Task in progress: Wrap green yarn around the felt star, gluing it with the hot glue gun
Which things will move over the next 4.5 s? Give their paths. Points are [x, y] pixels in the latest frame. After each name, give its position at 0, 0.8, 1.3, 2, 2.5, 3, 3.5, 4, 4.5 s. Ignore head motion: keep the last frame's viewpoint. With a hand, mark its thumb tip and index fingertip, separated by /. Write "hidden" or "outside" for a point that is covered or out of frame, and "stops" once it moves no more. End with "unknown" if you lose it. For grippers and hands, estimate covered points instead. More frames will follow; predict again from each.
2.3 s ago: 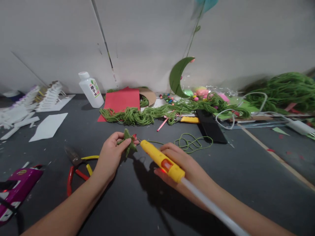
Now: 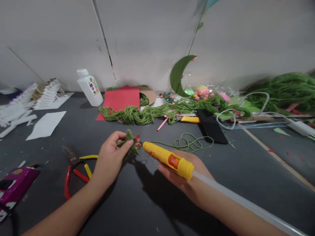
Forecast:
green yarn-wrapped felt star: [130, 141] [145, 161] [141, 155] [148, 168] [150, 173] [149, 168] [146, 182] [146, 165] [123, 147]
left hand: [134, 138]/[131, 139] [150, 155]/[150, 154] [146, 152]/[143, 153] [154, 169]/[151, 168] [157, 174]/[153, 170] [154, 167]/[154, 158] [158, 169]/[156, 165] [158, 170]/[155, 161] [133, 140]/[130, 141]

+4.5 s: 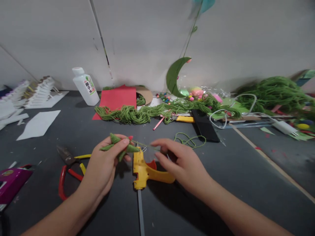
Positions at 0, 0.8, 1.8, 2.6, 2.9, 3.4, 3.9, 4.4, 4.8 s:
green yarn-wrapped felt star: [120, 146] [133, 129] [127, 137] [130, 140] [130, 139] [130, 139] [121, 133] [134, 142] [140, 149]
yellow hot glue gun: [142, 171] [145, 171] [181, 157] [179, 158] [179, 157] [178, 158] [170, 162] [151, 172] [159, 174]
left hand: [129, 138]/[127, 139] [141, 129]/[140, 129] [137, 138]/[135, 142] [140, 141]/[138, 144] [141, 142]/[137, 146] [142, 142]/[137, 147] [133, 134]/[130, 135] [145, 143]/[143, 146] [150, 151]/[146, 156]
right hand: [159, 153]/[153, 150] [160, 184]/[152, 171] [170, 159]/[173, 166] [167, 158]/[171, 171] [168, 157]/[174, 171] [168, 158]/[172, 170] [163, 168]/[170, 172] [161, 169]/[155, 153] [160, 165]/[156, 168]

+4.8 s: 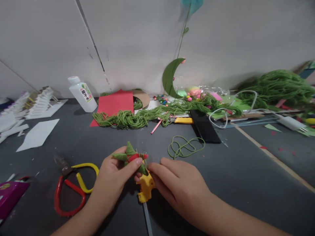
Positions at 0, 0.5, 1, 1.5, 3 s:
green yarn-wrapped felt star: [132, 157] [140, 172] [141, 175] [147, 181] [139, 170]
loose strand of green yarn: [182, 147] [185, 144] [185, 144] [188, 143] [181, 146]
left hand: [143, 158]/[139, 164] [150, 172]/[150, 176] [150, 176]/[154, 181] [147, 194]/[155, 178] [151, 173]/[150, 172]
right hand: [153, 173]/[150, 176] [158, 167]/[159, 170] [156, 167]/[161, 171] [160, 168]/[162, 168] [156, 173]/[154, 178]

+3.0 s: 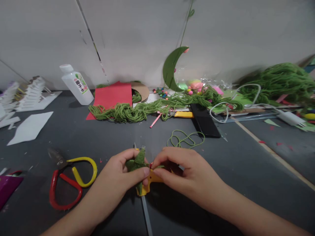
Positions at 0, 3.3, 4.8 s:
green yarn-wrapped felt star: [138, 165] [123, 142] [130, 152]
yellow hot glue gun: [147, 180] [163, 156] [143, 185]
left hand: [151, 168]/[149, 167] [132, 141]/[131, 141] [139, 149]/[140, 150]
right hand: [156, 168]/[154, 173] [153, 161]/[160, 169] [151, 163]/[144, 157]

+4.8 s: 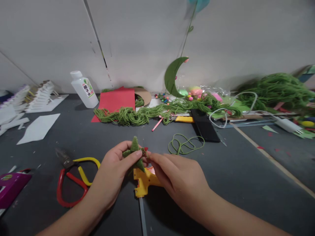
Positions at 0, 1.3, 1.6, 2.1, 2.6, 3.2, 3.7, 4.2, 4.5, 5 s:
green yarn-wrapped felt star: [135, 152] [143, 165] [141, 162] [136, 158] [129, 148] [115, 137] [124, 141] stops
yellow hot glue gun: [144, 180] [144, 180] [144, 180] [144, 180] [144, 180] [145, 180] [169, 161] stops
left hand: [144, 149]/[145, 151] [154, 169]/[151, 167] [151, 161]/[150, 161] [148, 155]/[147, 156] [140, 145]/[138, 146] [126, 132]/[124, 132] [134, 139]/[133, 139] [135, 141]/[134, 140] stops
right hand: [154, 163]/[148, 157] [156, 166]/[157, 169] [152, 167]/[152, 173] [151, 168]/[154, 178] [159, 156]/[154, 152] [157, 186]/[152, 182] [158, 163]/[171, 173] stops

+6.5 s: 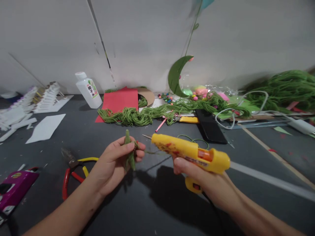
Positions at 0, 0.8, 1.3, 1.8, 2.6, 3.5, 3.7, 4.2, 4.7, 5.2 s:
green yarn-wrapped felt star: [129, 149] [131, 162] [130, 162] [131, 162] [117, 133] [138, 153] [138, 155] [137, 159] [144, 170] [141, 164]
yellow hot glue gun: [190, 154] [190, 164] [191, 165] [191, 166] [171, 175] [150, 176] stops
loose strand of green yarn: [188, 139] [188, 139] [188, 139] [188, 139] [188, 139] [187, 146] [186, 146] [185, 147] [188, 144] [187, 145]
left hand: [138, 145]/[135, 143] [136, 158]/[128, 161] [135, 158]/[130, 161] [135, 158]/[129, 160] [118, 130]/[120, 126] [148, 150]/[149, 149] [149, 152]/[147, 152] [148, 159]/[145, 161] [154, 171]/[152, 176] [151, 166]/[147, 169]
right hand: [172, 158]/[176, 169] [182, 177]/[187, 189] [180, 180]/[178, 185] [182, 178]/[169, 177] [169, 189]/[165, 182] [160, 164]/[152, 160] [160, 165]/[151, 158] [159, 172]/[155, 174] [163, 164]/[162, 170] [157, 171]/[159, 176]

